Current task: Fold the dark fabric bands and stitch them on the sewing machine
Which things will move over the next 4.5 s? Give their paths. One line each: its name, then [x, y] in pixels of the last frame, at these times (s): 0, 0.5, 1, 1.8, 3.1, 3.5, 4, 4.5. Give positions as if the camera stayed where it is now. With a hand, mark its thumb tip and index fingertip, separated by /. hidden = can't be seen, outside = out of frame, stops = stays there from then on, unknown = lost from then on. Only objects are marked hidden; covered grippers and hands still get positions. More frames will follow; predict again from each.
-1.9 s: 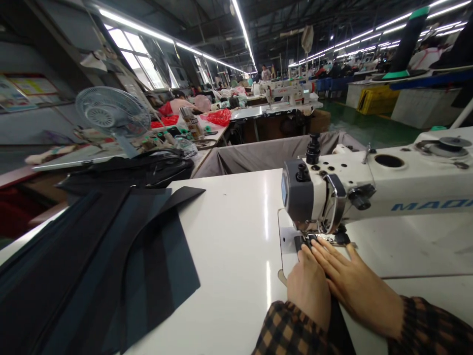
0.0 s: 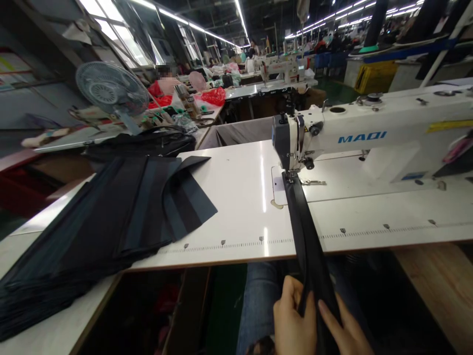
dark fabric band: [314, 271] [312, 268] [306, 237] [293, 221] [298, 222] [293, 209] [291, 209] [291, 186]
left hand: [312, 290]/[306, 302] [313, 326]/[319, 306] [292, 209]/[288, 201] [286, 208]/[292, 193] [297, 201]/[298, 189] [285, 208]/[290, 204] [286, 204]/[292, 192] [290, 202]/[292, 187]
right hand: [326, 309]/[316, 290] [325, 315]/[313, 293] [326, 244]/[318, 231] [298, 214]/[291, 198] [299, 214]/[290, 193] [298, 213]/[291, 198] [296, 217]/[294, 197] [295, 213]/[288, 195]

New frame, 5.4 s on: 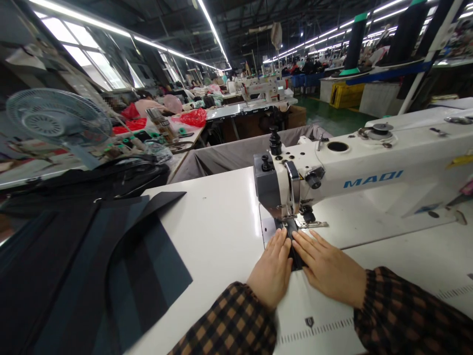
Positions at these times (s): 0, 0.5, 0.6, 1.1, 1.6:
left hand: [290, 261]/[295, 242] [289, 267]/[297, 258] [291, 269]/[298, 260] [294, 267]/[298, 256] [287, 253]/[292, 248]
right hand: [304, 267]/[292, 244] [310, 262]/[301, 263] [310, 263]/[300, 264] [307, 265]/[298, 264] [298, 249]/[295, 250]

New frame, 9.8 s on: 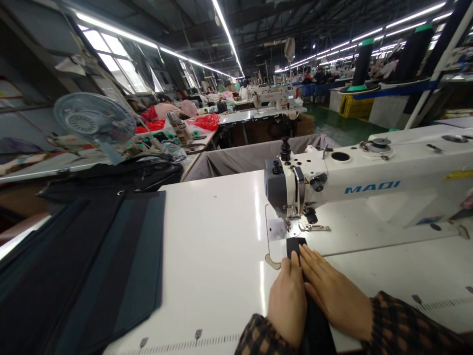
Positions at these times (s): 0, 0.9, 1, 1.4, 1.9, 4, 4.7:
dark fabric band: [316, 325] [317, 322] [315, 316] [310, 297] [311, 295] [326, 325] [319, 321]
left hand: [290, 279]/[294, 253] [294, 277]/[292, 251] [294, 275]/[292, 248] [294, 258]/[292, 240] [294, 256]/[293, 239] [296, 281]/[293, 260] [305, 284]/[299, 257]
right hand: [307, 285]/[295, 257] [309, 282]/[292, 257] [309, 277]/[292, 254] [305, 263]/[289, 241] [303, 259]/[288, 239] unknown

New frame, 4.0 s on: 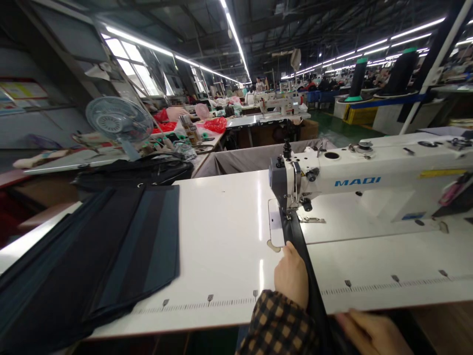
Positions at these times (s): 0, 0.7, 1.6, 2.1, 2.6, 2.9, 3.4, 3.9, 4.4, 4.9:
dark fabric band: [314, 294] [309, 289] [301, 276] [292, 224] [290, 231] [300, 271] [294, 252] [293, 225] stops
left hand: [291, 259]/[289, 244] [299, 262]/[295, 242] [293, 255]/[295, 236] [299, 252]/[300, 235] [298, 270]/[299, 241] [294, 255]/[297, 251] [289, 248]/[292, 230] [292, 247]/[295, 230] [290, 244]/[295, 229] [287, 247]/[292, 242]

